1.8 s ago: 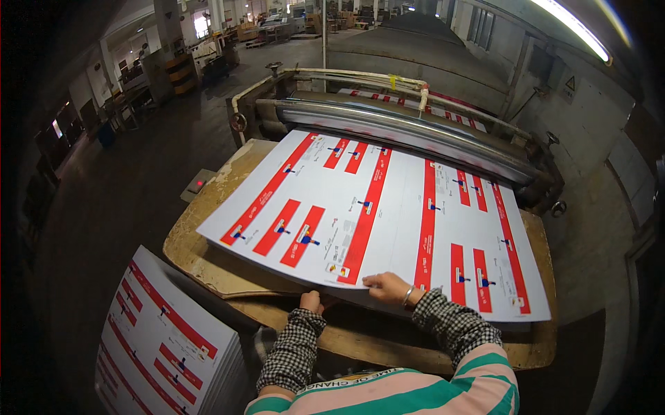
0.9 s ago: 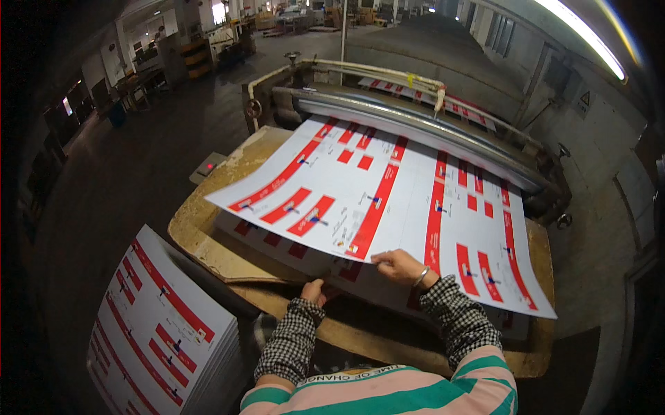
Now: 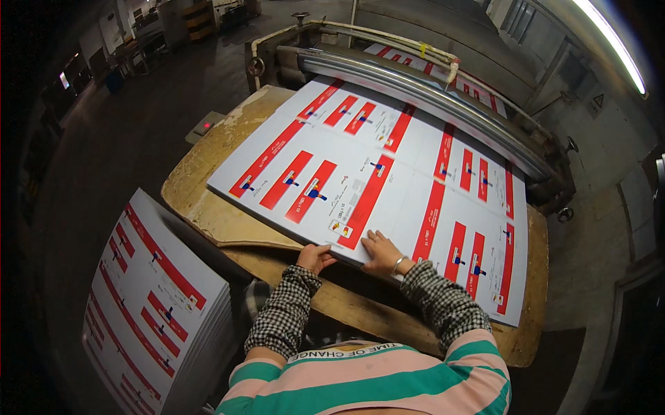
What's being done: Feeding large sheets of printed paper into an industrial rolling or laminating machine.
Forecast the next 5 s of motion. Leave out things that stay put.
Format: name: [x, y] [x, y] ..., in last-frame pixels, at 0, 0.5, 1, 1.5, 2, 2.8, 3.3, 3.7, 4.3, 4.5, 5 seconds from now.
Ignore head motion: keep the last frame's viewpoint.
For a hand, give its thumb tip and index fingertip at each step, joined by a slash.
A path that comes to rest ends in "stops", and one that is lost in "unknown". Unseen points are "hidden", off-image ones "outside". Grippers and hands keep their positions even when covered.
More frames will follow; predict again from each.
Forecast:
red and white printed sheet: [384, 213] [398, 179] [412, 136] hidden hidden hidden hidden hidden hidden hidden hidden
red and white printed sheet: hidden hidden [382, 209] [401, 172] [416, 149] hidden hidden hidden hidden hidden hidden
red and white printed sheet: hidden hidden hidden hidden [381, 220] [403, 179] [421, 130] hidden hidden hidden hidden
red and white printed sheet: hidden hidden hidden hidden hidden hidden [396, 195] [414, 172] [447, 109] [447, 109] hidden
red and white printed sheet: hidden hidden hidden hidden hidden hidden hidden hidden [390, 205] [402, 181] [403, 168]
left hand: [327, 244]/[330, 244] [321, 241]/[327, 240] [324, 235]/[328, 236] [319, 237]/[325, 233] [330, 244]/[332, 242] [325, 245]/[331, 246] [327, 251]/[330, 248] [322, 241]/[329, 237] [328, 237]/[332, 236] [345, 240]/[347, 238] [360, 252]/[362, 240]
right hand: [365, 265]/[363, 243] [372, 256]/[366, 249] [365, 260]/[366, 230] [377, 248]/[373, 244] [364, 267]/[365, 233] [378, 252]/[374, 246] [369, 258]/[366, 243] [375, 252]/[370, 244] [365, 265]/[363, 232] [370, 255]/[365, 228] [375, 248]/[372, 240]

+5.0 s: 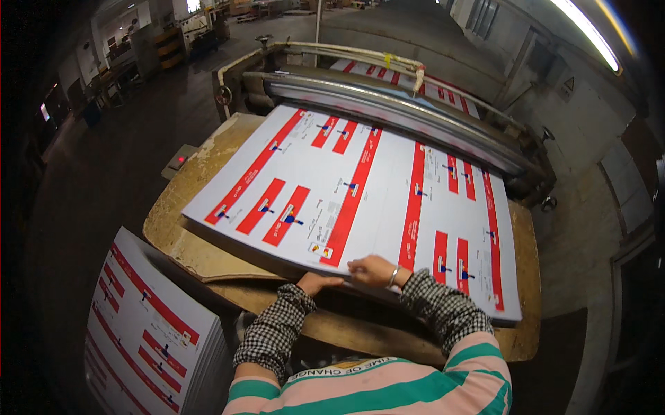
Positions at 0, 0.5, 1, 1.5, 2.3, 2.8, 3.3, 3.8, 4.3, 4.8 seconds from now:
red and white printed sheet: hidden [370, 201] [375, 181] hidden hidden hidden hidden hidden hidden hidden
red and white printed sheet: hidden hidden [358, 225] [359, 225] [374, 157] hidden hidden hidden hidden hidden
red and white printed sheet: hidden hidden hidden hidden [357, 208] [376, 177] [390, 135] hidden hidden hidden
red and white printed sheet: hidden hidden hidden hidden hidden [345, 255] [368, 202] [368, 190] [385, 147] hidden
red and white printed sheet: hidden hidden hidden hidden hidden hidden hidden hidden [363, 218] [370, 197]
right hand: [356, 276]/[353, 268] [358, 268]/[354, 268] [353, 274]/[349, 260] [352, 277]/[347, 269] [359, 253]/[355, 249] [358, 245]/[359, 237] [357, 268]/[349, 255] [354, 274]/[348, 263] [346, 281]/[341, 254] [348, 278]/[344, 268]

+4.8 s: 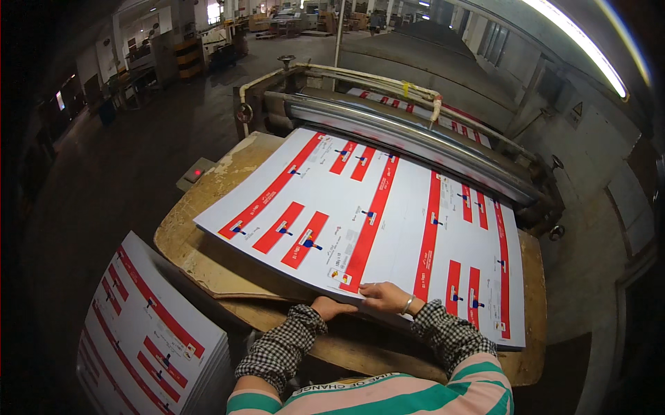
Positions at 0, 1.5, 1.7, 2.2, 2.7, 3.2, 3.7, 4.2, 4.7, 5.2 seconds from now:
red and white printed sheet: hidden [370, 262] [382, 238] [391, 225] [404, 190] hidden hidden hidden hidden hidden
red and white printed sheet: hidden hidden hidden hidden [378, 257] [392, 221] [403, 197] hidden hidden hidden
red and white printed sheet: hidden hidden hidden hidden hidden hidden [377, 268] [393, 223] [391, 222] [415, 194]
red and white printed sheet: hidden hidden hidden hidden hidden hidden hidden hidden [354, 281] [399, 241]
right hand: [367, 299]/[363, 289] [363, 298]/[362, 271] [370, 301]/[365, 279] [370, 302]/[364, 295] [362, 313]/[361, 278] [374, 288]/[369, 279] [363, 299]/[365, 273] [375, 290]/[370, 284] [367, 275]/[372, 264] [374, 279]/[369, 276]

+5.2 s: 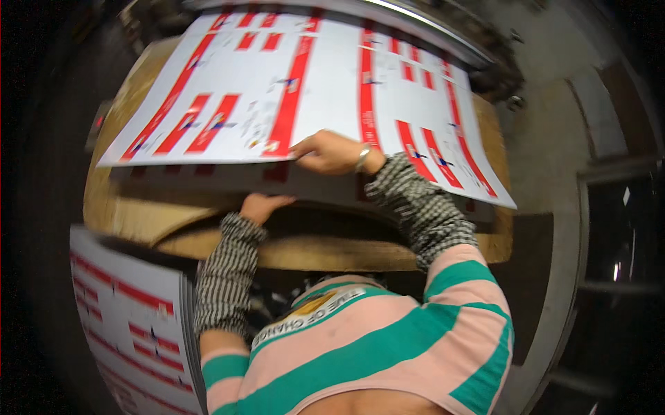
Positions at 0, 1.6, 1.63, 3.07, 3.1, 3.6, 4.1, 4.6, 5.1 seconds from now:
red and white printed sheet: hidden hidden hidden [260, 168] [260, 168] [267, 70] [288, 67] [287, 13] hidden
red and white printed sheet: hidden hidden hidden hidden hidden hidden [222, 188] [260, 107] [281, 86]
left hand: [291, 198]/[286, 190] [262, 191]/[270, 181] [262, 190]/[269, 181] [281, 220]/[277, 192] [280, 221]/[275, 192] [276, 230]/[272, 210] [278, 227]/[273, 202] [274, 231]/[271, 208] [274, 219]/[272, 210]
right hand: [304, 163]/[297, 160] [295, 180]/[292, 173] [294, 175]/[293, 169] [292, 163]/[291, 146] [288, 180]/[286, 153] [293, 166]/[285, 163] [287, 175]/[290, 166] [286, 200]/[277, 184] [293, 209]/[283, 194]

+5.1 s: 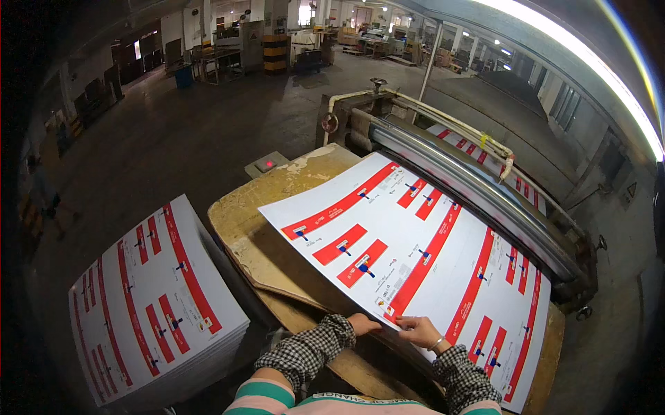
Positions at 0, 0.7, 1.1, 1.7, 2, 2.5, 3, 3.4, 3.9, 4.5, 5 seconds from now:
red and white printed sheet: [442, 265] [487, 222] hidden hidden hidden hidden hidden hidden hidden hidden hidden
red and white printed sheet: hidden [450, 269] [465, 266] [468, 237] [468, 237] hidden hidden hidden hidden hidden hidden
batch of printed sheets: hidden hidden hidden hidden hidden [121, 310] [117, 313] [110, 318] [110, 320] [124, 334] [109, 322]
left hand: [379, 329]/[378, 323] [392, 334]/[386, 326] [356, 333]/[350, 324] [318, 382]/[314, 373] [243, 379]/[244, 373] [191, 414]/outside outside [156, 411]/[165, 411] [135, 402]/[147, 403] [132, 396]/[138, 394] [111, 379]/[113, 378]
right hand: [401, 328]/[399, 317] [421, 330]/[417, 319] [422, 329]/[420, 317] [393, 314]/[397, 311] [268, 330]/[272, 325] [210, 332]/[233, 329] [198, 319]/[213, 318] [178, 315]/[186, 316] [192, 320]/[200, 328] [223, 340]/[230, 337] [173, 327]/[183, 330]

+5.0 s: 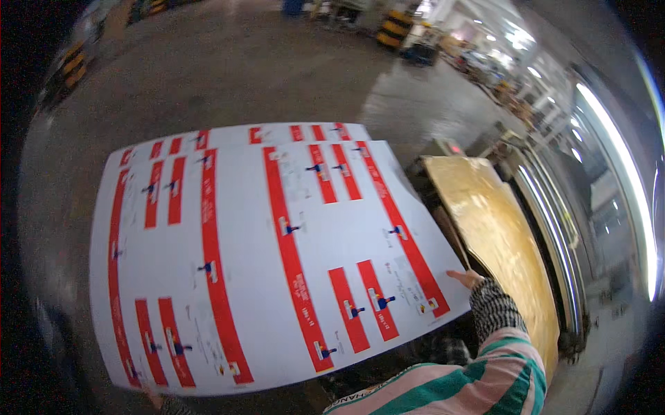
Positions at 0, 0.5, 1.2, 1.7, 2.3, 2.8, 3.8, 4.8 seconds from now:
batch of printed sheets: [255, 254] [316, 245] [590, 321] [574, 310] [549, 315] [549, 312] [576, 305] [535, 309]
left hand: [171, 352]/[183, 351] [113, 340]/[120, 336] unknown
right hand: [452, 278]/[456, 282] [489, 267]/[487, 268] [580, 326]/[570, 331] [553, 378]/[544, 382] outside outside [559, 414]/outside outside

